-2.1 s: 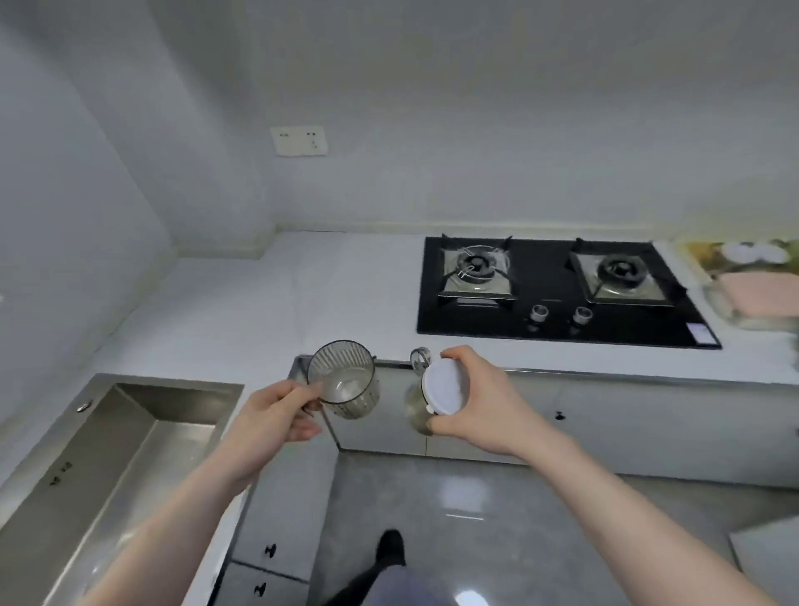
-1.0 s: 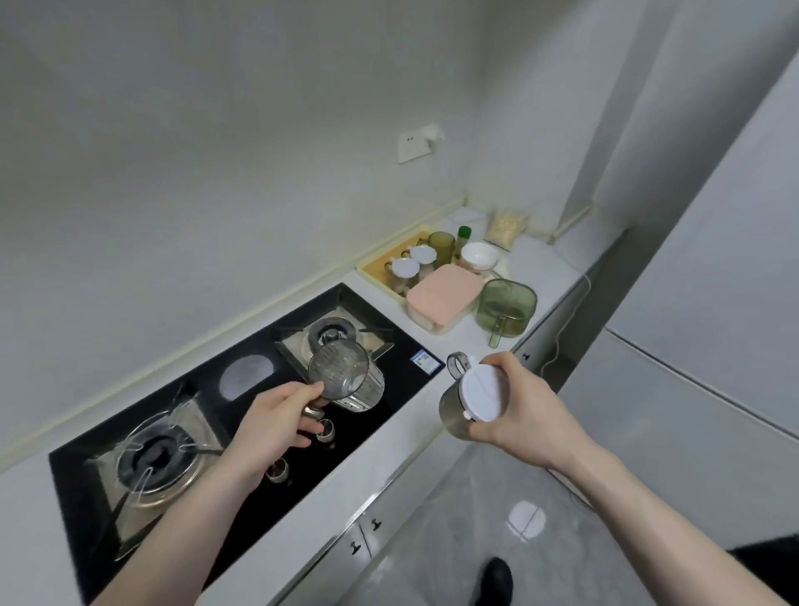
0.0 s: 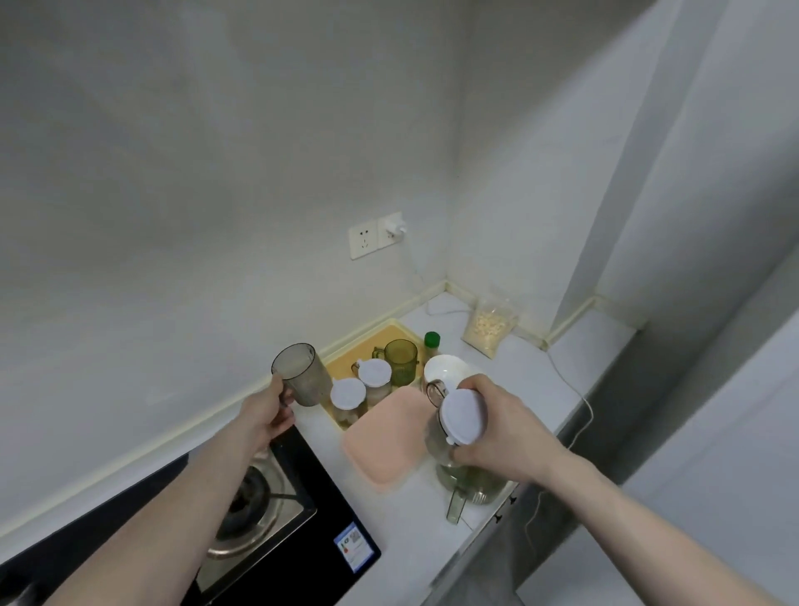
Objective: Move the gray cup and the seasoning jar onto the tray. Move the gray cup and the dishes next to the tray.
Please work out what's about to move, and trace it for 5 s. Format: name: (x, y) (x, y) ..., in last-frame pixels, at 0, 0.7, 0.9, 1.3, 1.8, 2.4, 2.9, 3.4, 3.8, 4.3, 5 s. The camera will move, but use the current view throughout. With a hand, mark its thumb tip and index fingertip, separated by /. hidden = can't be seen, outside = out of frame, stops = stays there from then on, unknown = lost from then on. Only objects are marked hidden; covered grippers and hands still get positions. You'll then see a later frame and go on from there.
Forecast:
gray ribbed mug with handle: (302, 374) (310, 349) (315, 360) (319, 369) (322, 364) (321, 364) (321, 364) (321, 364) (321, 364) (321, 364) hidden
seasoning jar with white lid: (456, 422) (444, 361) (450, 359) (456, 362) (428, 355) (364, 309) (350, 325) (342, 339) (345, 341) (353, 344) hidden
left hand: (282, 374)/(289, 392) (302, 354)/(296, 366) (300, 357)/(294, 360) (302, 365)/(304, 355) (304, 365)/(311, 363) (263, 416)/(269, 395) (264, 463)/(253, 445) (253, 488)/(233, 472) (253, 488)/(233, 469) outside unknown
right hand: (441, 450)/(457, 396) (433, 382)/(449, 349) (441, 381)/(455, 349) (448, 384)/(463, 353) (420, 378)/(435, 349) (352, 324)/(367, 297) (344, 344)/(351, 315) (347, 361)/(348, 333) (345, 363)/(352, 336) (283, 427)/(261, 408) unknown

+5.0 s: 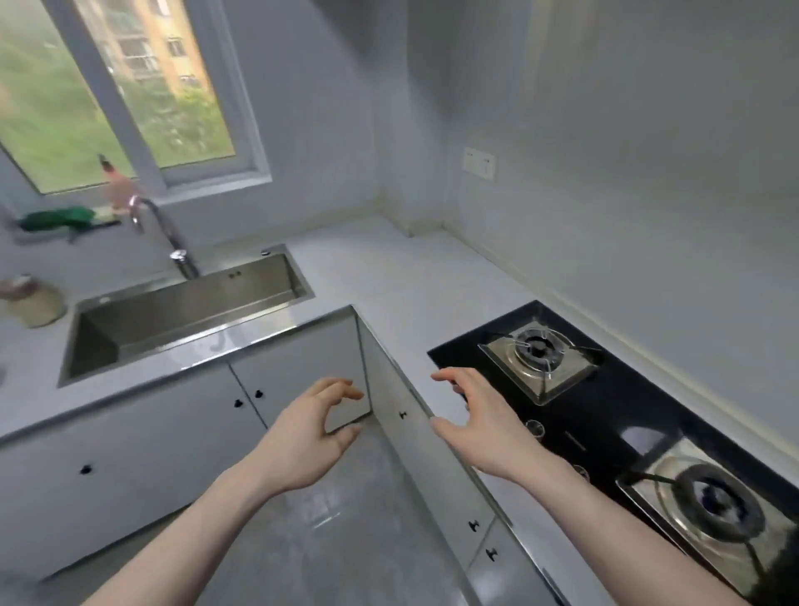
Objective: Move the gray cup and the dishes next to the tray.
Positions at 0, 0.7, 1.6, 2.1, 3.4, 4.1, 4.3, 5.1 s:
left hand: (357, 427)/(362, 398) (113, 356)/(108, 339) outside outside outside outside outside outside
right hand: (434, 416)/(431, 373) (191, 321)/(179, 296) (48, 304)/(37, 293) outside outside (5, 365)/(14, 370) stops

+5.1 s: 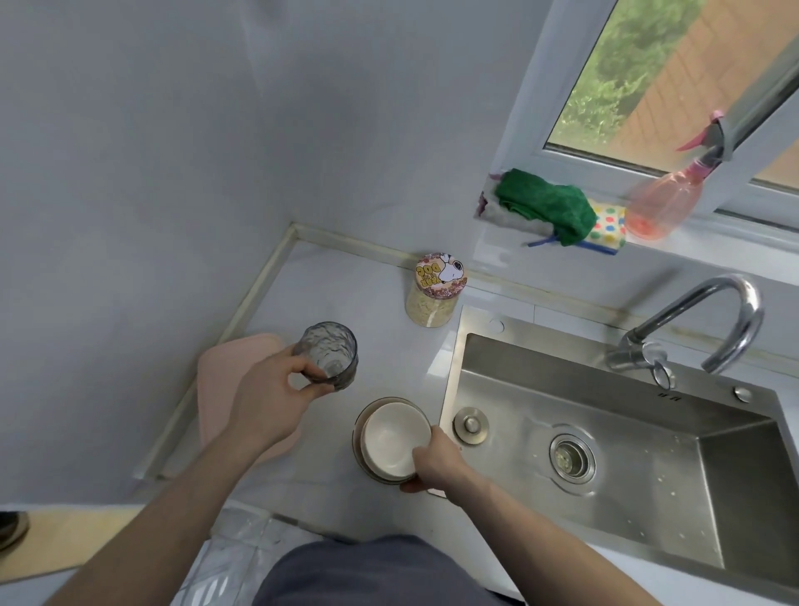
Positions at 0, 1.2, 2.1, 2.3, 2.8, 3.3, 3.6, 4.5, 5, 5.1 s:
gray textured glass cup: (328, 355) (590, 420) hidden hidden hidden hidden hidden hidden hidden hidden
stack of white bowls: (393, 440) (659, 563) hidden hidden hidden hidden hidden hidden hidden hidden
left hand: (331, 390)/(322, 383) (553, 457)/(563, 448) unknown
right hand: (422, 452)/(413, 437) outside/(671, 578) unknown

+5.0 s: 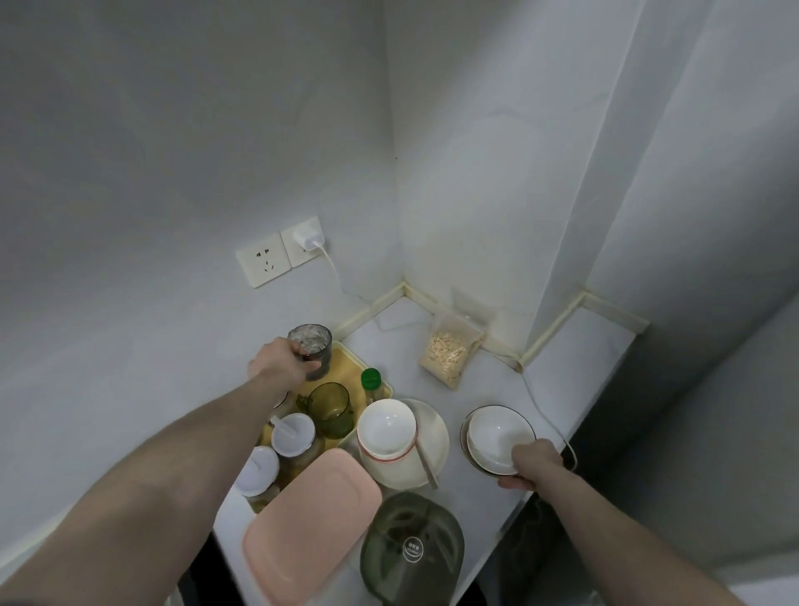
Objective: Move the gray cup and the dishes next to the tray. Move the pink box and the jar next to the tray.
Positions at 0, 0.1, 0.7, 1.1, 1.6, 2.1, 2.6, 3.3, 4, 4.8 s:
gray textured glass cup: (311, 349) (310, 350) (320, 357) (320, 364) (321, 368) (320, 374) (320, 374) hidden hidden hidden
left hand: (321, 359)/(302, 356) (322, 360)/(302, 357) (331, 364)/(306, 361) (332, 371)/(305, 368) (326, 373)/(304, 373) (317, 360)/(317, 369) outside unknown
right hand: (520, 458)/(525, 451) (519, 457)/(525, 451) (512, 455)/(511, 448) (507, 460)/(502, 452) (505, 450)/(520, 443) (463, 423)/(476, 387) (256, 521)/(226, 487) unknown

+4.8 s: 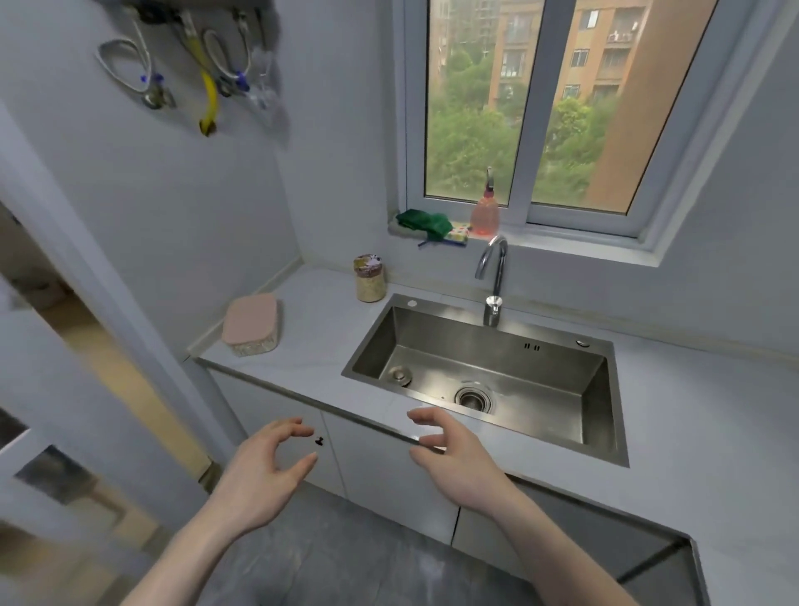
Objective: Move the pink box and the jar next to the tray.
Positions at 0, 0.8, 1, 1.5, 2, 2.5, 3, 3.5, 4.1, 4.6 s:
box with pink lid: (251, 322) (251, 309) (251, 314) (253, 320) (277, 312) (279, 311) (278, 320) (307, 323) (393, 325) (539, 463)
oat jar with cartoon lid: (370, 277) (370, 277) (370, 277) (370, 277) (366, 278) (351, 295) (341, 311) (342, 316) (430, 343) (600, 586)
left hand: (317, 454)/(316, 433) (279, 318)/(241, 312) (285, 314)/(239, 313) (284, 314)/(234, 311) (294, 305)/(265, 288) (295, 299)/(269, 282) (278, 301)/(265, 313) (294, 301)/(285, 307) (385, 299)/(380, 303) (541, 431)/(532, 416)
right hand: (417, 442)/(408, 411) (356, 310)/(352, 297) (356, 292)/(355, 281) (366, 278)/(370, 266) (348, 272)/(367, 251) (332, 286)/(349, 269) (314, 301)/(347, 283) (315, 303)/(341, 290) (392, 322)/(436, 305) (535, 518)/(653, 573)

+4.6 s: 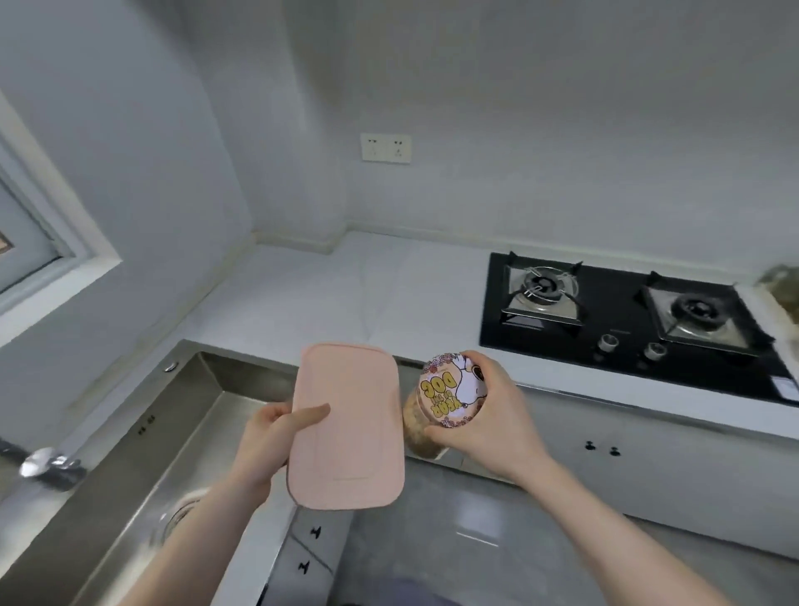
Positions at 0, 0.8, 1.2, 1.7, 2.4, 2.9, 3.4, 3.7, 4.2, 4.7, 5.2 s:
box with pink lid: (347, 426) (611, 327) (723, 346) (769, 360) outside outside outside outside outside outside outside
oat jar with cartoon lid: (444, 400) (741, 354) outside outside outside outside outside outside outside outside outside
left hand: (329, 412)/(303, 420) (607, 303)/(583, 313) (715, 324)/(697, 335) (778, 361)/(749, 370) outside/(754, 376) outside/(767, 379) outside/(774, 371) outside/(770, 373) outside/(761, 376) outside/(769, 379) outside/(775, 380)
right hand: (424, 431)/(455, 356) (714, 352)/(771, 325) outside outside outside outside outside outside outside outside outside

